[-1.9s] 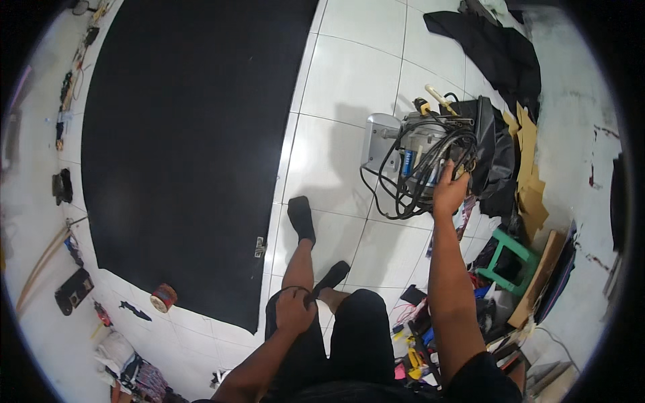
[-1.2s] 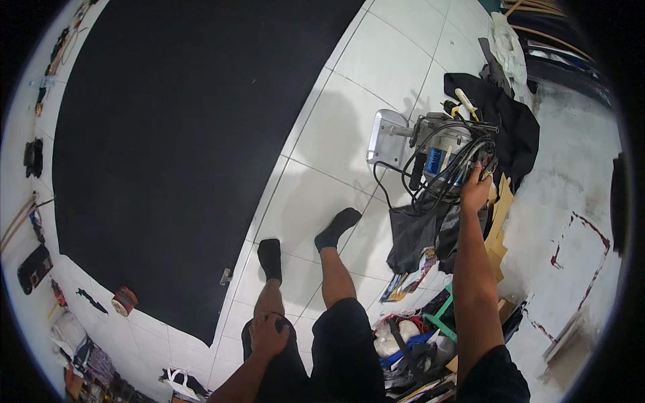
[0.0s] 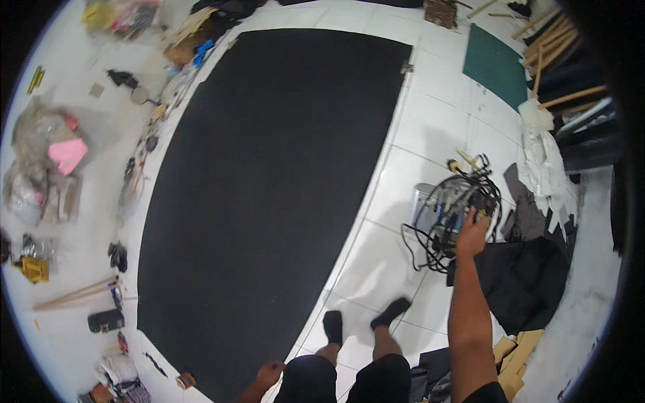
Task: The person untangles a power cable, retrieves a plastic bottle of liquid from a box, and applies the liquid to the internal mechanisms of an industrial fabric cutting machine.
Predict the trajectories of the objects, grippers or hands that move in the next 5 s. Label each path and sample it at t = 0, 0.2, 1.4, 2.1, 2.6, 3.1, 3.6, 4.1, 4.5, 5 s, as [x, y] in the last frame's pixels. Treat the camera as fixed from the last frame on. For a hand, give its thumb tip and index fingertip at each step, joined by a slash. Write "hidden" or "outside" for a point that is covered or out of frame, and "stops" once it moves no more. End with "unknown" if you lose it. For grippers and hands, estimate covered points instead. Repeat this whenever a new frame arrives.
metal fabric cutting machine: [456, 207] [457, 157] [447, 67] stops
black power cable: [453, 217] [460, 172] [443, 71] [447, 64] [462, 56] [537, 118] [558, 170] [578, 189] [559, 206] [546, 189]
left hand: [284, 365]/[282, 367] [301, 336]/[302, 340] [449, 66]/[426, 68] [449, 63]/[442, 71] [480, 45]/[470, 48] [544, 105]/[536, 106] [572, 150]/[567, 150] [602, 227]/[594, 228] [548, 191]/[542, 190] [494, 204]/[486, 191]
right hand: [471, 208]/[478, 218] [469, 152]/[477, 161] [463, 73]/[463, 65] [469, 61]/[463, 53] [490, 58]/[487, 60] [546, 118]/[546, 125] [572, 200]/[567, 210] [583, 207]/[570, 206] [580, 295]/[575, 297] [508, 204]/[512, 215]

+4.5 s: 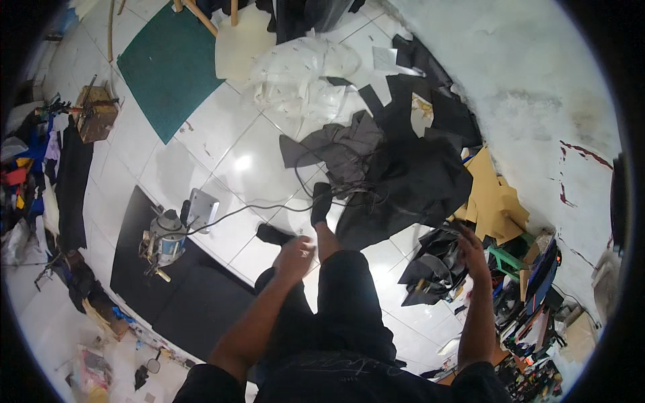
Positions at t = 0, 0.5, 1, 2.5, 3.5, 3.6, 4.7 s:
black power cable: [348, 193] [320, 189] [314, 203] [217, 331] outside outside outside
left hand: [313, 248]/[309, 244] [295, 295]/[284, 291] [288, 298]/[280, 295] [281, 237]/[300, 248] [340, 336]/[355, 303] [339, 334]/[350, 308] [283, 288]/[289, 230]
right hand: [459, 239]/[460, 226] [314, 208]/[328, 200] [311, 231]/[317, 222] [311, 251]/[302, 264] [312, 356]/[295, 345] [310, 350]/[279, 318] [286, 291]/[295, 265]

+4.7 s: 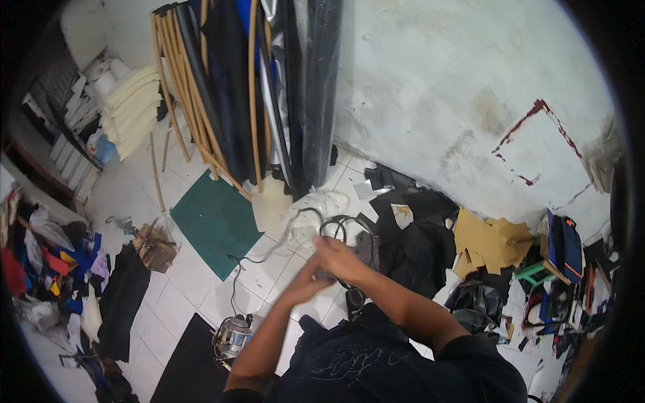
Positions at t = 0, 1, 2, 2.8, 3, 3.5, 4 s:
black power cable: [328, 232] [349, 239] [296, 253] [380, 199] [344, 232] [307, 228] [272, 235]
left hand: [320, 269]/[319, 250] [227, 210]/[240, 222] [81, 217]/[93, 241] [312, 272]/[316, 272] [365, 253]/[369, 261] [173, 195]/[206, 223] [102, 205]/[114, 214]
right hand: [317, 237]/[322, 254] [406, 238]/[411, 237] [358, 265]/[360, 261] [373, 191]/[361, 197] [342, 196]/[326, 203] [346, 255]/[347, 257] [369, 247]/[374, 257]

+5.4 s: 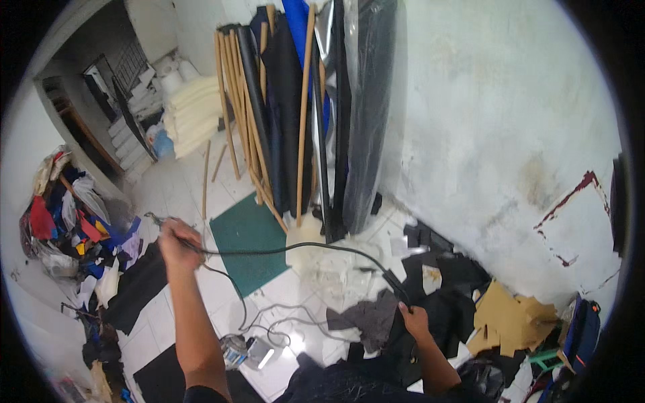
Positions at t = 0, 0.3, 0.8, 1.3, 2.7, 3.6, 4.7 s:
black power cable: [297, 248] [330, 288] [320, 294] [256, 281] [199, 290] [220, 200] [196, 147]
left hand: [172, 222]/[175, 233] [294, 293]/[295, 300] [254, 244]/[259, 252] [167, 240]/[167, 241] [174, 251]/[179, 251] [191, 211]/[191, 216] [196, 142]/[202, 145]
right hand: [399, 308]/[408, 316] [400, 306]/[395, 309] [370, 331]/[374, 334] [453, 309]/[455, 305] [239, 238]/[246, 236] [266, 138]/[266, 135] [195, 154]/[203, 156]

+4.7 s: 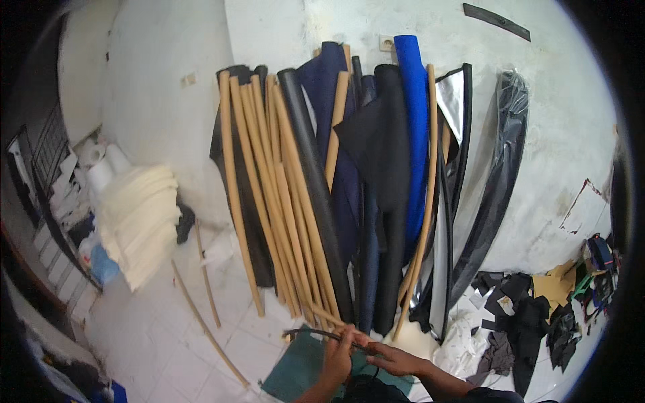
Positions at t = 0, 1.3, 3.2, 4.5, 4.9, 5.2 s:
black power cable: [338, 338] [417, 196] outside outside outside hidden
left hand: [346, 331]/[353, 329] [249, 326]/[248, 328] outside unknown
right hand: [371, 353]/[364, 345] [398, 46]/[401, 41] [258, 179]/[251, 170] unknown

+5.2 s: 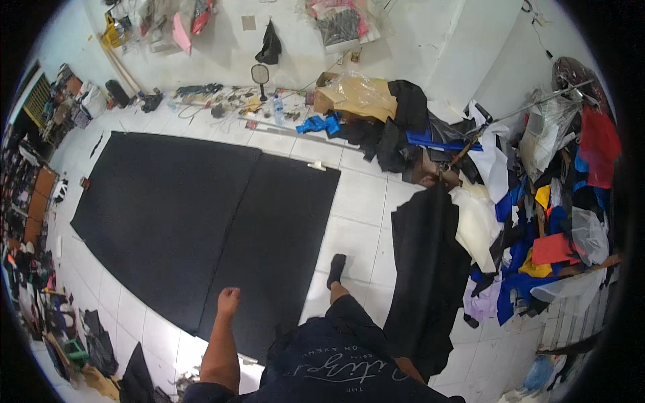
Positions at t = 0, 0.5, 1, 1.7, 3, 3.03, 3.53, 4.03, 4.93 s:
left hand: [237, 293]/[237, 294] [257, 265]/[259, 270] [237, 154]/[237, 160] [283, 137]/[284, 143] [302, 120]/[299, 123] [303, 120]/[299, 123] [307, 124]/[303, 127] [307, 126]/[302, 132] [310, 127]/[311, 135]
right hand: [392, 356]/[391, 361] [397, 174]/[398, 179] [361, 142]/[364, 149] [355, 107]/[357, 110] [328, 84]/[330, 81] [328, 84]/[331, 81] [328, 82]/[333, 81] [347, 70]/[351, 74] [317, 75]/[317, 74]

